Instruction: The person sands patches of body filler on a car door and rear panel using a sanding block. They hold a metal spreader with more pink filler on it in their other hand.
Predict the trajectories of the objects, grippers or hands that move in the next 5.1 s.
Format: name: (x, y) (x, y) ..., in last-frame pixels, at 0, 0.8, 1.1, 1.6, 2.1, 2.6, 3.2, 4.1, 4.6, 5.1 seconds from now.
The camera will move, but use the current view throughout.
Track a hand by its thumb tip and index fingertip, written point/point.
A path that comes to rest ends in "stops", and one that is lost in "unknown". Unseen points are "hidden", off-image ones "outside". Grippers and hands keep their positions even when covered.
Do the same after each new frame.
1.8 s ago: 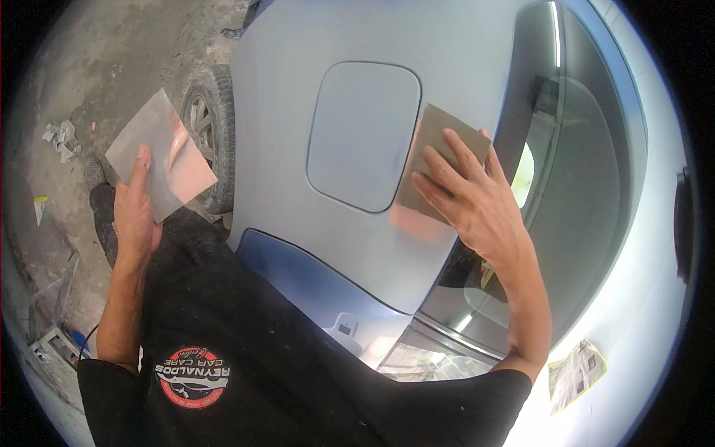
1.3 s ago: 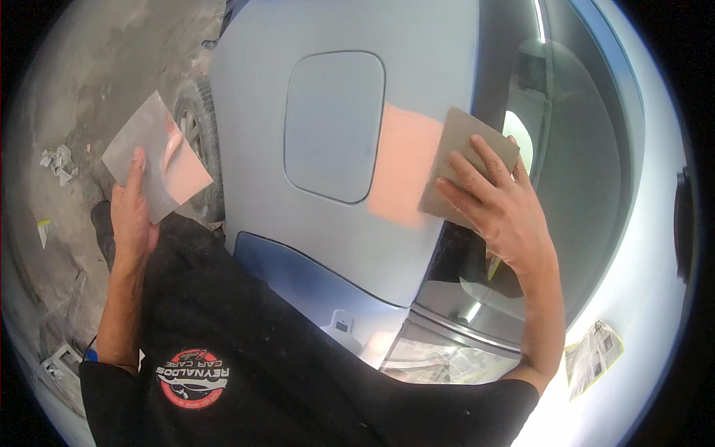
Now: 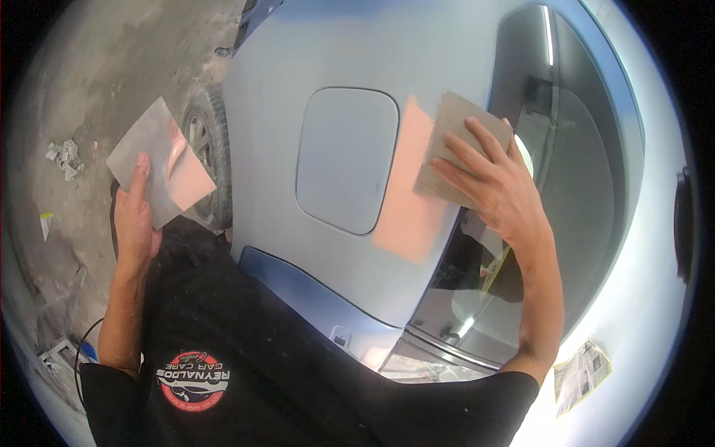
metal spreader with a blob of pink filler: (161, 161) (157, 165) (159, 160) (169, 153) (160, 162) (174, 152) (258, 93) (256, 71) (177, 120) (171, 120)
plain flat metal spreader: (464, 150) (438, 127) (439, 128) (489, 149) (432, 150) (473, 175) (486, 112) (381, 125) (455, 102) (445, 100)
left hand: (138, 162)/(154, 152) (135, 165)/(151, 157) (137, 161)/(154, 153) (147, 153)/(163, 144) (138, 162)/(155, 155) (152, 149)/(168, 141) (223, 86)/(249, 74) (236, 77)/(241, 63) (152, 118)/(171, 110) (150, 118)/(169, 112)
right hand: (475, 187)/(445, 161) (452, 156)/(421, 139) (447, 156)/(424, 140) (502, 184)/(472, 157) (436, 185)/(418, 164) (478, 211)/(458, 188) (496, 178)/(510, 84) (376, 178)/(356, 124) (475, 134)/(435, 113) (466, 129)/(432, 116)

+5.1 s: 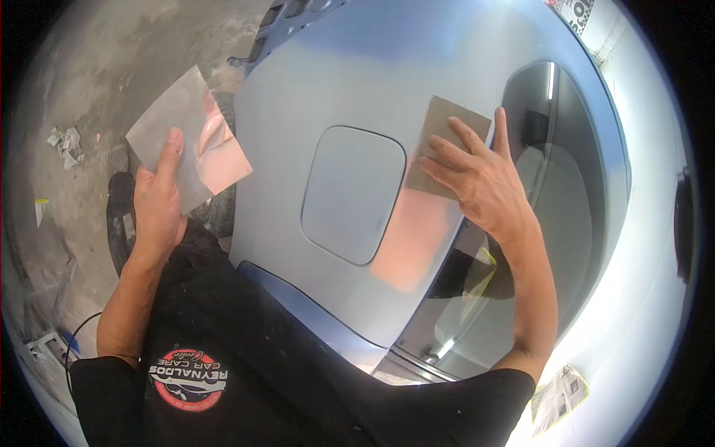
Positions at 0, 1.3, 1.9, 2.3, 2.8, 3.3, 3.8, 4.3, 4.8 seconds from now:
metal spreader with a blob of pink filler: (190, 139) (217, 142) (199, 151) (230, 148) (210, 164) (237, 163) (204, 157) (202, 144) (196, 188)
plain flat metal spreader: (448, 149) (490, 180) (448, 156) (474, 207) (446, 143) (468, 222) (527, 299) (215, 248) (251, 264)
left hand: (171, 136)/(187, 128) (200, 136)/(209, 128) (182, 147)/(193, 140) (214, 141)/(222, 131) (196, 158)/(206, 147) (223, 157)/(232, 146) (176, 143)/(208, 126) (191, 120)/(213, 118) (205, 162)/(217, 177)
right hand: (464, 177)/(434, 163) (495, 208)/(470, 186) (457, 184)/(431, 168) (475, 238)/(461, 217) (455, 165)/(428, 146) (465, 252)/(452, 232) (523, 307)/(547, 289) (218, 278)/(213, 242) (231, 279)/(258, 256)

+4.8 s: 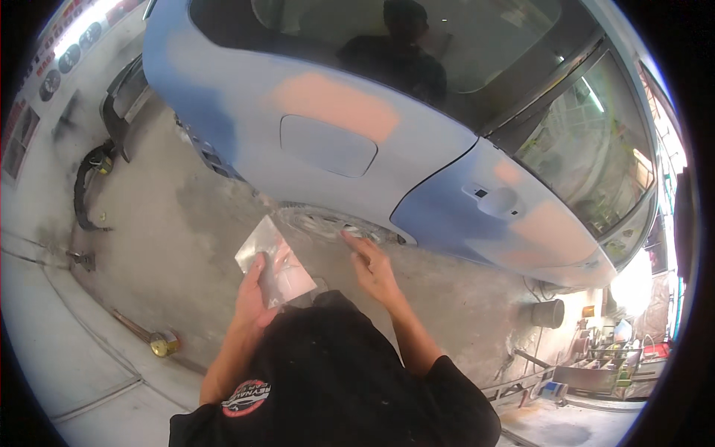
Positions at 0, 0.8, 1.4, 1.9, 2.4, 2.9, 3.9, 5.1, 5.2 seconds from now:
metal spreader with a blob of pink filler: (275, 263) (213, 238) (231, 245) (250, 231) (254, 252) (272, 234) (264, 253) (340, 255) (340, 256)
plain flat metal spreader: (353, 239) (282, 242) (252, 287) (267, 319) (312, 315) (357, 272) (299, 236) (387, 261) (388, 263)
blue rear car door: (531, 207) (531, 207) (531, 207) (531, 207) (531, 207) (531, 207) (531, 226) (542, 333) (543, 331)
left hand: (259, 256)/(277, 248) (199, 230)/(217, 224) (225, 231)/(242, 240) (232, 212)/(254, 224) (243, 238)/(268, 234) (261, 221)/(279, 218) (252, 245)/(263, 240) (337, 245)/(345, 244) (336, 248)/(345, 244)
right hand: (359, 258)/(347, 233) (289, 255)/(278, 232) (258, 303)/(247, 276) (267, 343)/(254, 321) (305, 333)/(298, 308) (368, 292)/(371, 279) (465, 233)/(475, 216) (499, 400)/(519, 414) (503, 391)/(521, 404)

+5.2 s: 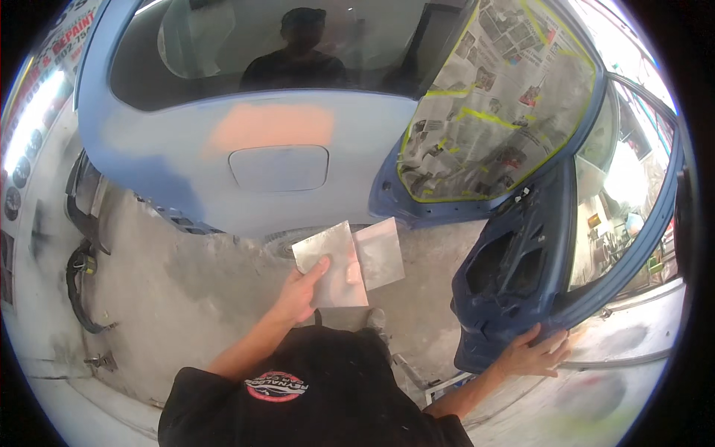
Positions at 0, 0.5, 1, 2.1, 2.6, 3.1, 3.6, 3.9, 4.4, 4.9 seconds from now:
metal spreader with a blob of pink filler: (331, 265) (357, 273) (302, 217) (251, 297) stops
plain flat metal spreader: (379, 253) (408, 261) (379, 237) (367, 135) (363, 112) (363, 119) (364, 121) (358, 162) (369, 113) (349, 139)
blue rear car door: (556, 251) (561, 237) stops
left hand: (323, 260)/(331, 253) (354, 266)/(363, 259) (298, 215)/(309, 208) (241, 296)/(251, 294) (245, 294)/(254, 292) (246, 291)/(256, 290) (247, 293)/(255, 294) (248, 290)/(255, 290) (249, 290)/(259, 289) (250, 295)/(258, 296)
right hand: (543, 324)/(567, 328) (401, 279)/(396, 269) (374, 260)/(363, 237) (365, 147)/(353, 125) (363, 129)/(350, 106) (365, 139)/(352, 114) (363, 140)/(348, 114) (355, 176)/(342, 154) (370, 133)/(356, 105) (348, 159)/(332, 128)

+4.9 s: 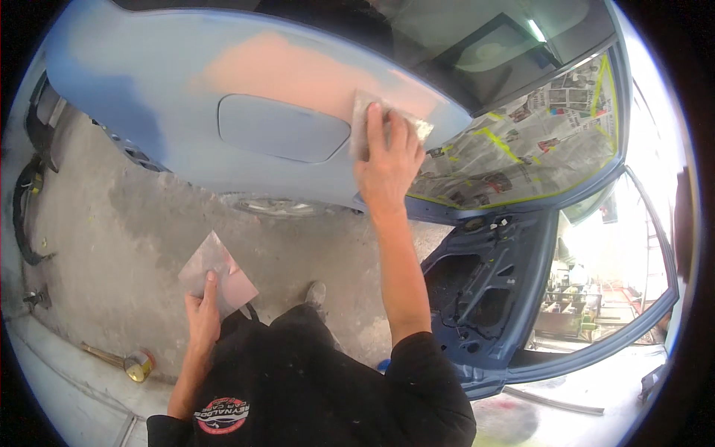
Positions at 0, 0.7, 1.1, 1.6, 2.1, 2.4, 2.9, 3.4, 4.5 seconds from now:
metal spreader with a blob of pink filler: (218, 275) (219, 277) (217, 279) (216, 278) (223, 277) (222, 276) (226, 272) (250, 252) (308, 208)
plain flat metal spreader: (388, 129) (416, 108) (411, 108) (383, 166) (445, 127) (444, 127) (396, 165) (445, 131) (367, 234)
left hand: (212, 276)/(219, 273) (212, 277)/(217, 271) (209, 278)/(213, 272) (208, 277)/(215, 273) (215, 275)/(221, 268) (215, 276)/(221, 274) (219, 272)/(223, 267) (240, 252)/(242, 243) (300, 207)/(307, 194)
right hand: (375, 148)/(375, 108) (406, 128)/(405, 93) (399, 132)/(397, 92) (373, 176)/(373, 147) (439, 147)/(440, 111) (434, 144)/(436, 110) (385, 170)/(382, 145) (434, 151)/(437, 114) (373, 252)/(375, 216)

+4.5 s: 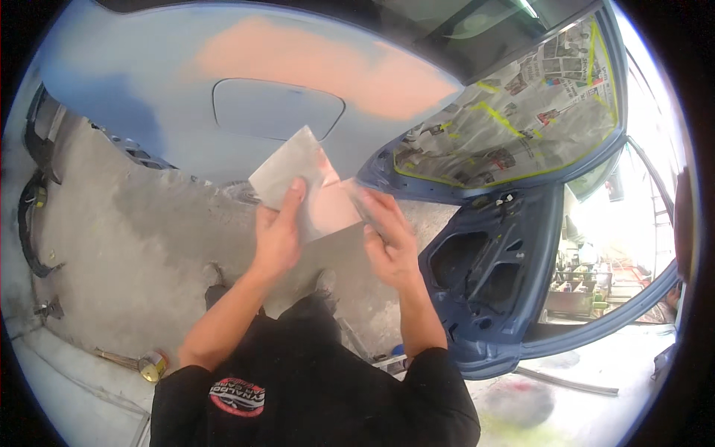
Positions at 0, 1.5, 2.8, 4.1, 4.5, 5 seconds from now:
metal spreader with a blob of pink filler: (305, 186) (252, 223) (254, 225) (256, 228) (272, 214) (298, 177)
plain flat metal spreader: (366, 208) (424, 129) (430, 114) (422, 120) (364, 157) (378, 187)
left hand: (296, 183)/(303, 172) (240, 222)/(246, 217) (243, 224)/(253, 222) (247, 230)/(256, 229) (258, 209)/(268, 202) (287, 179)/(299, 181)
right hand: (374, 226)/(372, 189) (412, 145)/(419, 109) (423, 131)/(423, 92) (410, 140)/(416, 101) (369, 183)/(373, 145) (373, 217)/(366, 176)

